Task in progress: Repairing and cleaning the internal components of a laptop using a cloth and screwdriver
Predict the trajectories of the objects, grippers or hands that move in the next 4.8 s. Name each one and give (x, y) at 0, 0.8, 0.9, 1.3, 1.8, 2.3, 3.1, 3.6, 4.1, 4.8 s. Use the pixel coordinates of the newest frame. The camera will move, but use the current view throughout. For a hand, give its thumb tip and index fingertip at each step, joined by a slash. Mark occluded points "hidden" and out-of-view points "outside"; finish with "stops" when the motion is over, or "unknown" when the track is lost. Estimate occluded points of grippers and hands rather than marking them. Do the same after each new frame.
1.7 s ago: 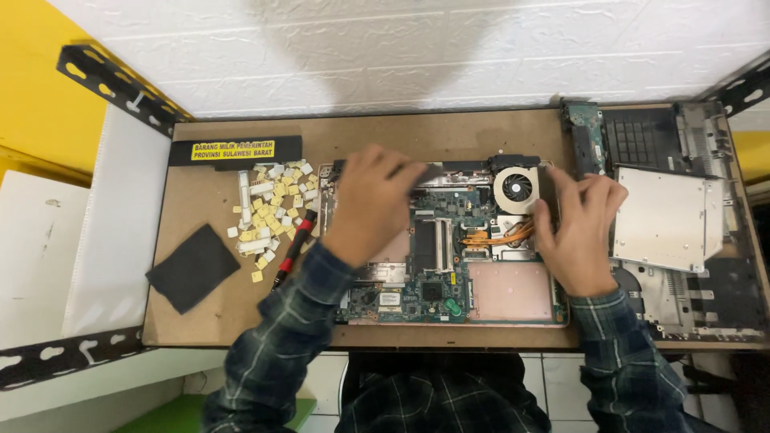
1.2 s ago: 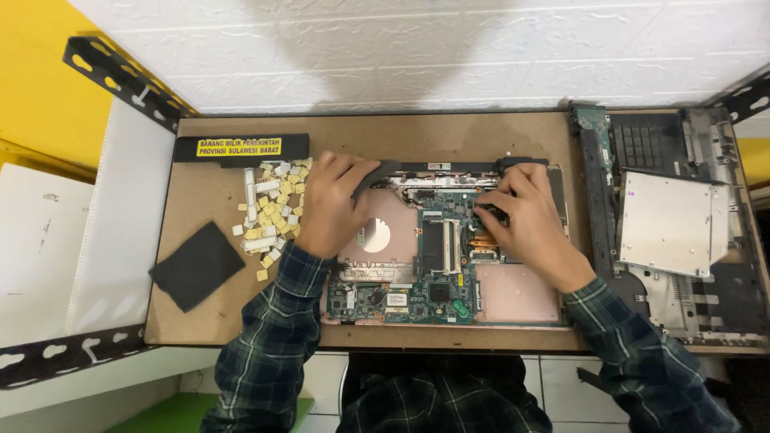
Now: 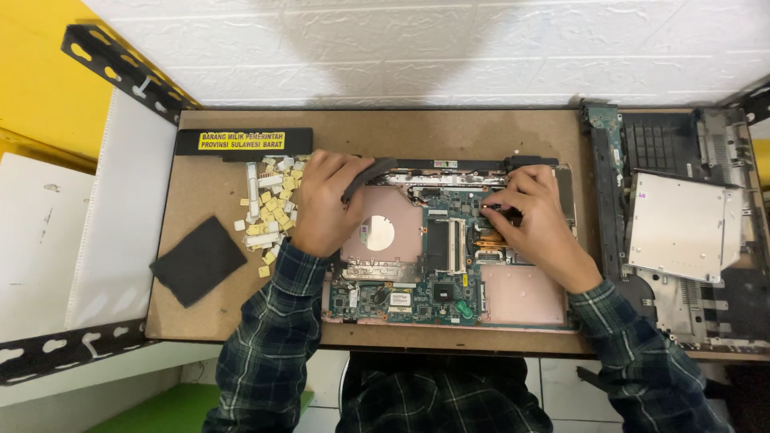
dark gray cleaning cloth: (369, 174) (365, 174) (365, 174) (364, 174) (364, 174) (363, 175) (361, 175) (378, 176) (447, 193) (462, 197)
left hand: (356, 179)/(371, 165) (355, 180)/(368, 164) (355, 178)/(368, 165) (356, 177)/(367, 163) (355, 177)/(367, 162) (355, 179)/(366, 164) (354, 178)/(365, 164) (368, 187)/(374, 169) (458, 213)/(462, 211) (464, 209)/(463, 214)
right hand: (483, 212)/(484, 208) (482, 210)/(484, 207) (483, 209)/(484, 206) (481, 212)/(483, 205) (484, 206)/(484, 207) (485, 208)/(487, 204) (485, 208)/(486, 206) (487, 210)/(488, 206) (526, 194)/(524, 183) (525, 196)/(524, 186)

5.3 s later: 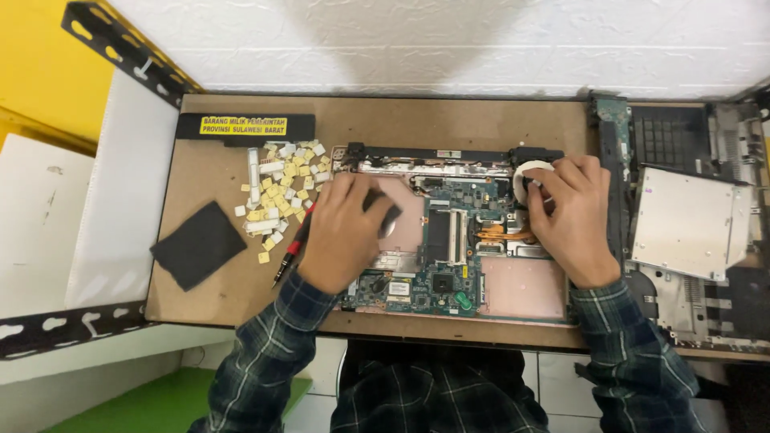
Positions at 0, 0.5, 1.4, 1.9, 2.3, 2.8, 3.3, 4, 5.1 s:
dark gray cleaning cloth: (383, 210) (368, 218) (379, 212) (324, 184) (324, 183) (319, 184) stops
left hand: (376, 214)/(387, 205) (362, 237)/(371, 228) (388, 222)/(387, 222) (311, 191)/(323, 176) (309, 187)/(322, 178) (308, 191)/(318, 179) (301, 189)/(316, 179) stops
right hand: (532, 186)/(525, 177) (526, 187)/(522, 178) (527, 187)/(521, 180) (419, 232)/(406, 222) (453, 281)/(430, 258) (388, 218)/(379, 205) (395, 214)/(384, 205) (403, 215)/(389, 208) (394, 218)/(386, 210)

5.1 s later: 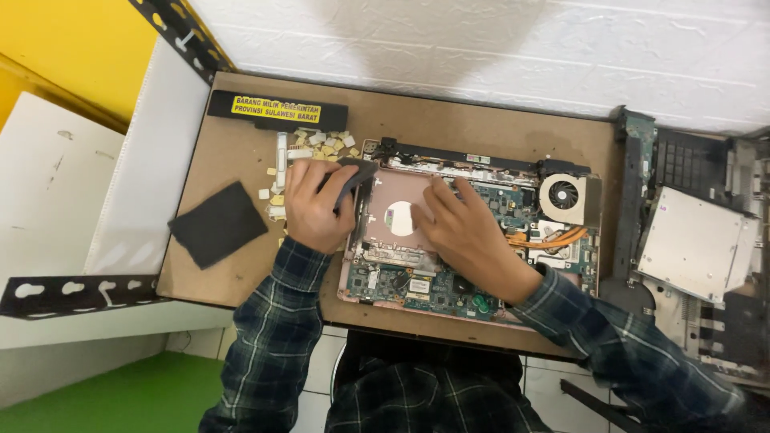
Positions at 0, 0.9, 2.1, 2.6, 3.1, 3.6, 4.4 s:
dark gray cleaning cloth: (355, 177) (417, 215) (487, 268) (500, 282) (609, 304) (609, 320) (605, 237)
left hand: (341, 181)/(354, 172) (409, 228)/(419, 225) (488, 284)/(491, 286) (500, 303)/(505, 295) (600, 292)/(595, 298) (603, 307)/(594, 313) (622, 256)/(611, 259)
right hand: (428, 216)/(421, 208) (548, 305)/(548, 284) (610, 320)/(599, 312) (610, 322)/(595, 315) (624, 332)/(610, 318) (632, 346)/(626, 325) (633, 345)/(625, 325)

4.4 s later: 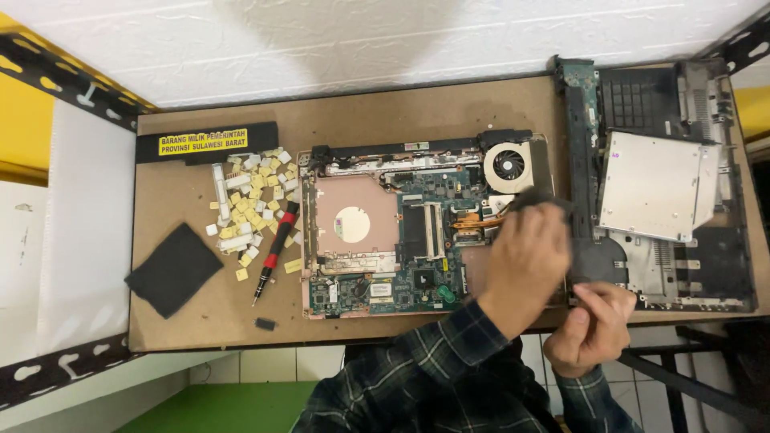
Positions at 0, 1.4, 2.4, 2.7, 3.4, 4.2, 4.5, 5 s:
dark gray cleaning cloth: (539, 204) (528, 248) (447, 204) (449, 233) (413, 214) (335, 231) (294, 189) (288, 245)
left hand: (558, 220)/(548, 226) (517, 264)/(516, 283) (423, 228)/(430, 201) (420, 247)/(442, 222) (400, 233)/(410, 211) (309, 249)/(333, 235) (268, 204)/(284, 177) (257, 268)/(278, 239)
right hand: (583, 309)/(576, 289) (574, 299)/(554, 284) (573, 301)/(556, 284) (572, 297)/(554, 282) (569, 299)/(551, 283) (568, 302)/(550, 283) (566, 299)/(550, 282) (564, 294)/(549, 282)

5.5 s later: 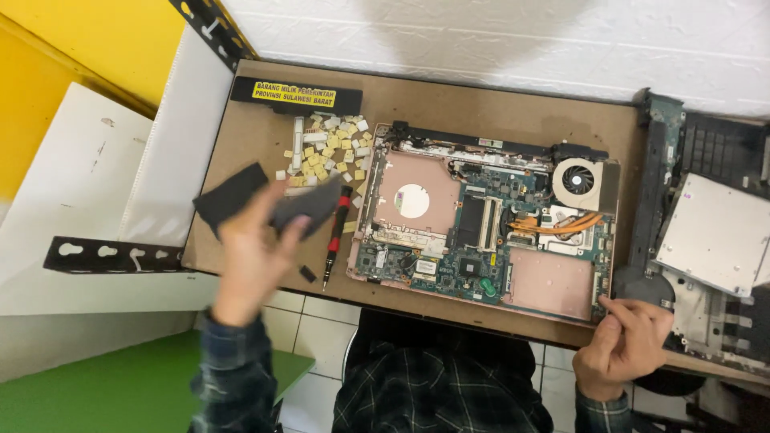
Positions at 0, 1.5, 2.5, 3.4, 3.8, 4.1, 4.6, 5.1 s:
dark gray cleaning cloth: (308, 207) (309, 171) stops
red and black screwdriver: (337, 235) (326, 226) (371, 211) (349, 234) (348, 251) (341, 261) (326, 256) (327, 256)
left hand: (303, 221)/(290, 184) (313, 212)/(313, 224) (391, 227)/(392, 209) (377, 252)/(365, 237) (386, 288)/(362, 267) (376, 293)/(354, 275) (369, 283)/(339, 272) (371, 285)/(339, 272)
right hand: (616, 314)/(601, 300) (615, 312)/(598, 300) (611, 298)/(592, 291) (588, 328)/(623, 290) (588, 323)/(620, 294) (601, 322)/(620, 302) (637, 327)/(646, 299) (641, 328)/(645, 299)

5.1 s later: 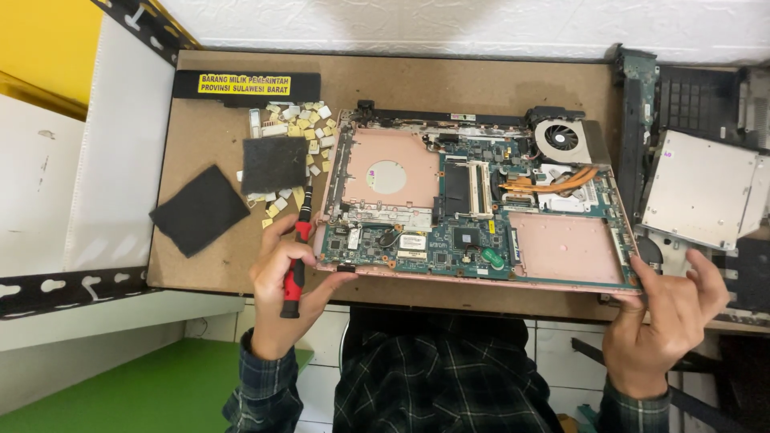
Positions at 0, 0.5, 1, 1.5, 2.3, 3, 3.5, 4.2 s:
red and black screwdriver: (300, 250) (301, 251) (312, 254) (319, 252) (314, 252) (321, 253) (323, 248) (313, 249)
left hand: (350, 275)/(313, 266) (348, 273)/(315, 268) (355, 282)/(324, 269) (357, 277)/(329, 269) (355, 269)/(327, 268) (358, 269)/(335, 266) (364, 266)/(335, 261) (356, 271)/(336, 258)
right hand: (632, 288)/(634, 258) (633, 281)/(636, 264) (602, 290)/(610, 269) (586, 291)/(605, 264) (575, 284)/(595, 256) (574, 284)/(599, 259) (538, 287)/(564, 265) (529, 280)/(549, 263)

